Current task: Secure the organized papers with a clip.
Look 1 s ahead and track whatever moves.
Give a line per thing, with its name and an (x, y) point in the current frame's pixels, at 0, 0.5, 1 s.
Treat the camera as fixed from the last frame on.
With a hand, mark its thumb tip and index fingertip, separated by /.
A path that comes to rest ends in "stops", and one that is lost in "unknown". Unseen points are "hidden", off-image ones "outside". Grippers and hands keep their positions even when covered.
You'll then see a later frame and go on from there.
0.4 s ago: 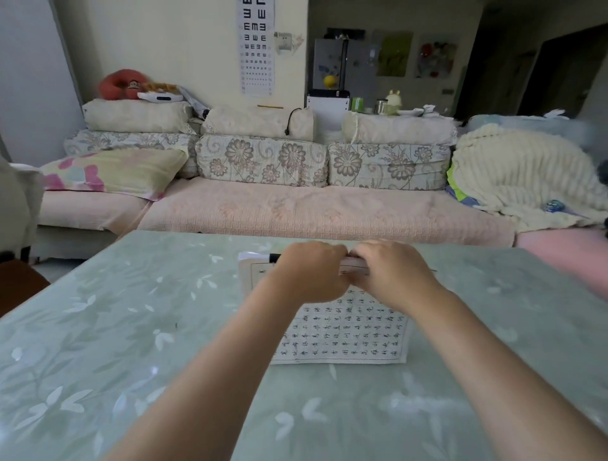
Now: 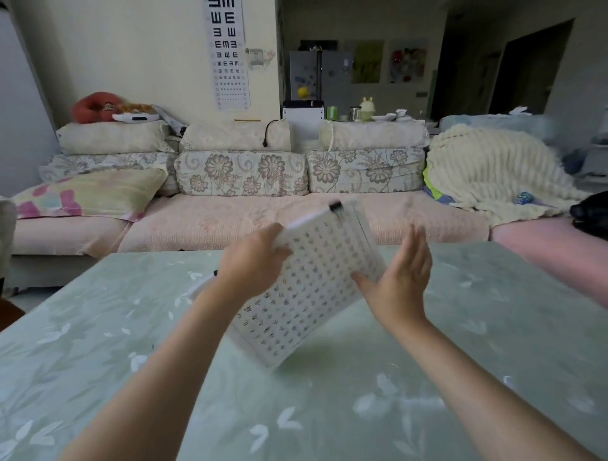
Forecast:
clipped stack of handwriting papers: (296, 283) (314, 317) (320, 353)
left hand: (290, 242)/(283, 241) (265, 313)/(267, 313) (277, 338)/(271, 343)
right hand: (350, 272)/(405, 228) (348, 296)/(358, 291) (345, 346)/(355, 344)

